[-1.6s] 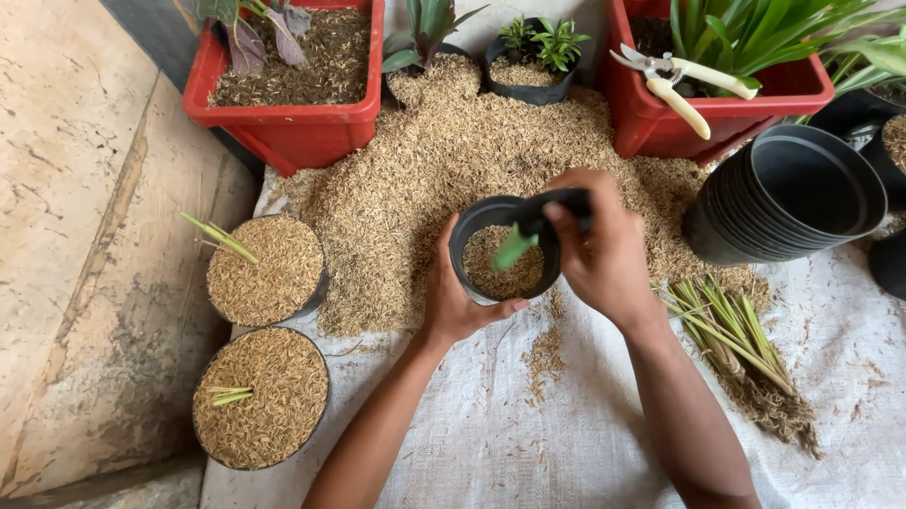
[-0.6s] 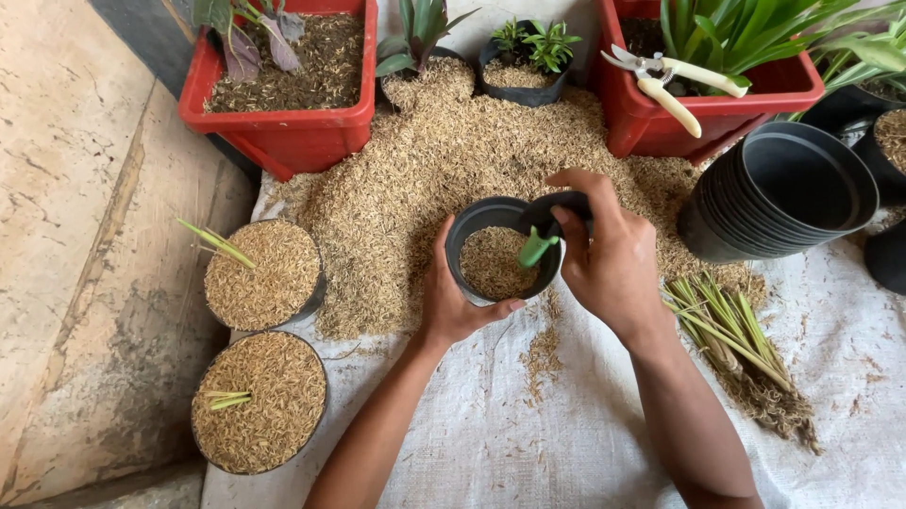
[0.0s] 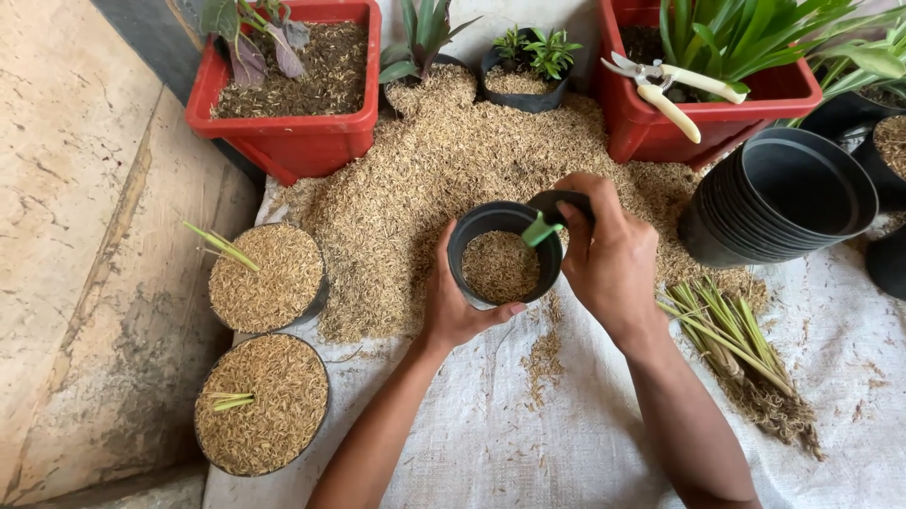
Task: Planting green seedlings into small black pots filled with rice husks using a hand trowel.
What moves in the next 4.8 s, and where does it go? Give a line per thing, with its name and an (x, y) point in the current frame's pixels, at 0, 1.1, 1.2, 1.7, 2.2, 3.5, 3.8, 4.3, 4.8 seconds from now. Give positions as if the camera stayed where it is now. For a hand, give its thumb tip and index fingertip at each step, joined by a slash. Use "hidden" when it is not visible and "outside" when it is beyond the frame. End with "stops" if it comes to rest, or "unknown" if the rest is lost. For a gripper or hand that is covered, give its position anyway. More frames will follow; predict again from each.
hand trowel with green handle: (552, 213) (526, 207) (514, 217) (506, 234) (525, 243) (506, 221) (513, 245) (548, 237) (539, 224)
right hand: (566, 203)/(557, 181) (546, 204)/(546, 183) (533, 213)/(523, 194) (538, 217)/(537, 193) (537, 235)/(525, 209) (523, 219)/(511, 204) (521, 232)/(512, 220) (566, 227)/(552, 217) (562, 214)/(545, 201)

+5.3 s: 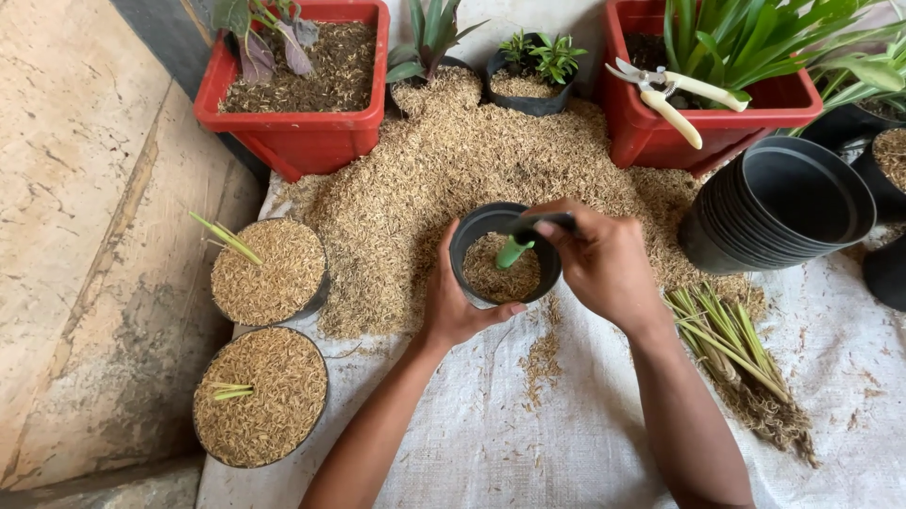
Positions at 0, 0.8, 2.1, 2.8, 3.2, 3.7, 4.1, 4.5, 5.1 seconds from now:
hand trowel with green handle: (528, 232) (538, 216) (535, 225) (536, 229) (544, 224) (520, 227) (518, 223) (515, 227) (506, 233)
right hand: (537, 221)/(517, 218) (555, 208)/(537, 196) (558, 216)/(542, 204) (548, 225)/(537, 212) (561, 217)/(548, 207) (522, 229)/(512, 210) (524, 225)/(515, 220) (522, 232)/(510, 229) (506, 233)/(501, 244)

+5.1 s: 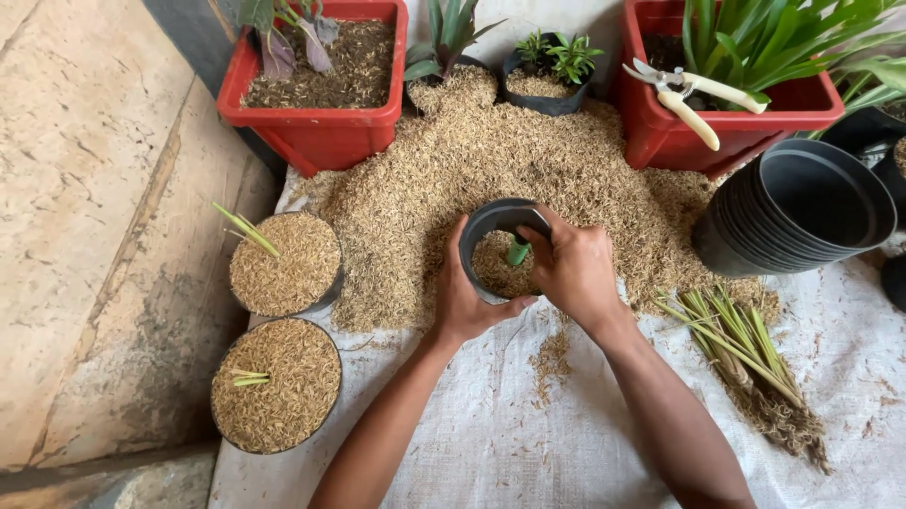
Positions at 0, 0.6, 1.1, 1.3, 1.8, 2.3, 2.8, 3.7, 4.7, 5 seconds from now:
hand trowel with green handle: (524, 229) (516, 230) (526, 226) (548, 213) (667, 185) (572, 264) (582, 280) stops
green seedling with roots: hidden hidden hidden hidden hidden hidden hidden (769, 381) outside (817, 244)
right hand: (522, 231)/(518, 241) (525, 233)/(515, 238) (537, 225)/(529, 233) (551, 211)/(563, 209) (683, 174)/(730, 137) (560, 242)/(564, 208) (788, 307)/(772, 278) (776, 371)/(777, 362) (905, 357)/outside (843, 272)/(790, 274)

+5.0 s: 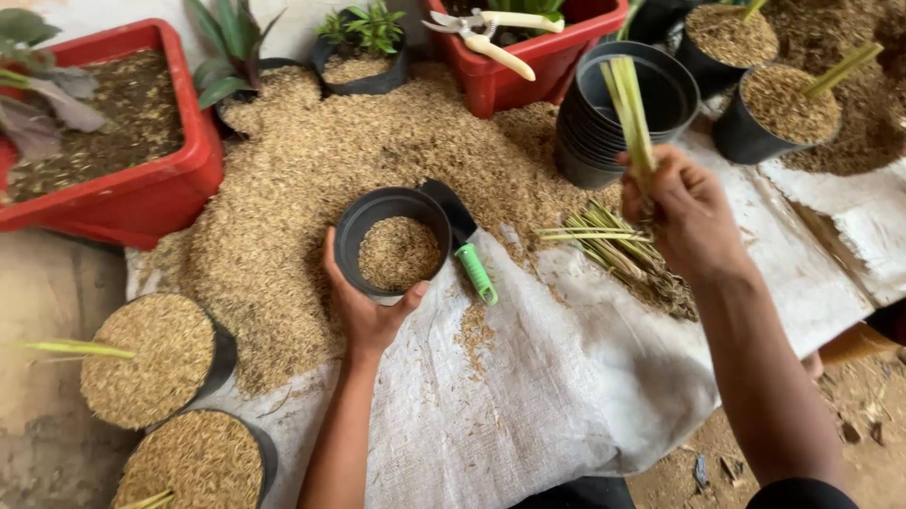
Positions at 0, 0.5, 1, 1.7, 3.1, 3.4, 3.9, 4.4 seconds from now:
small black plastic pot: (392, 242) (386, 243) (384, 242) (374, 246) (373, 248) (392, 246) stops
green seedling with roots: (636, 139) (454, 143) (420, 158) (380, 214) (391, 225) (394, 218) (387, 223) (385, 225)
left hand: (419, 287)/(328, 232) (423, 285)/(329, 227) (421, 287)/(328, 225) (421, 287)/(324, 226) (417, 294)/(329, 225) (391, 240)/(377, 222) (396, 240)/(382, 243) (392, 236)/(386, 239)
right hand: (662, 157)/(626, 174) (424, 168)/(433, 161) (400, 189)/(402, 172) (381, 241)/(393, 226) (392, 254)/(405, 233) (409, 245)/(401, 208) (417, 248)/(401, 208) (478, 287)/(491, 252)

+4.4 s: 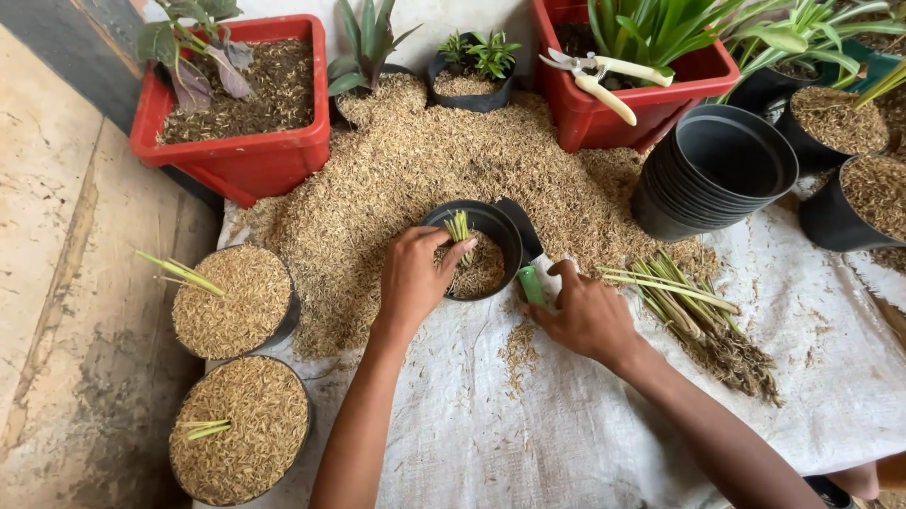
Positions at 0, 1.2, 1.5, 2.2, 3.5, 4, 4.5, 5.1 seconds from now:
hand trowel with green handle: (525, 256) (549, 228) (549, 221) (557, 212) (540, 222) (550, 233) (554, 254) (548, 246)
left hand: (465, 243)/(457, 245) (470, 246)/(459, 244) (469, 245)/(459, 241) (466, 245)/(455, 239) (466, 242)/(457, 240) (466, 239)/(457, 235) (440, 239)/(437, 215) (451, 272)/(457, 255)
right hand: (534, 310)/(552, 280) (573, 262)/(572, 238) (580, 254)/(577, 224) (589, 243)/(587, 218) (553, 236)/(565, 227) (577, 248)/(576, 231) (592, 276)/(591, 260) (590, 254)/(636, 248)

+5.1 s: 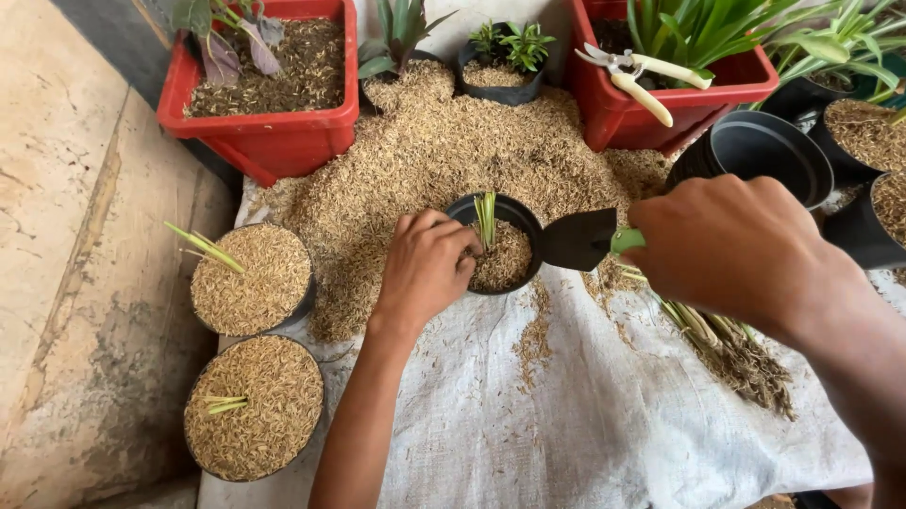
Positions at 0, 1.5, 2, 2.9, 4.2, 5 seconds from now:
hand trowel with green handle: (595, 240) (539, 213) (560, 212) (582, 249) (543, 213) (537, 248)
small black plastic pot: (495, 245) (487, 246) (488, 247) (490, 243) (472, 255) (472, 255)
green seedling with roots: (486, 222) (486, 222) (486, 222) (486, 222) (462, 226) (465, 238)
left hand: (472, 263)/(480, 247) (498, 305)/(465, 197) (457, 251)/(461, 195) (542, 282)/(457, 206) (474, 240)/(457, 234) (444, 262)/(441, 241)
right hand: (623, 253)/(669, 250) (543, 235)/(549, 225) (581, 239)/(581, 219) (607, 280)/(616, 267) (573, 233)/(569, 219) (564, 285)/(576, 271)

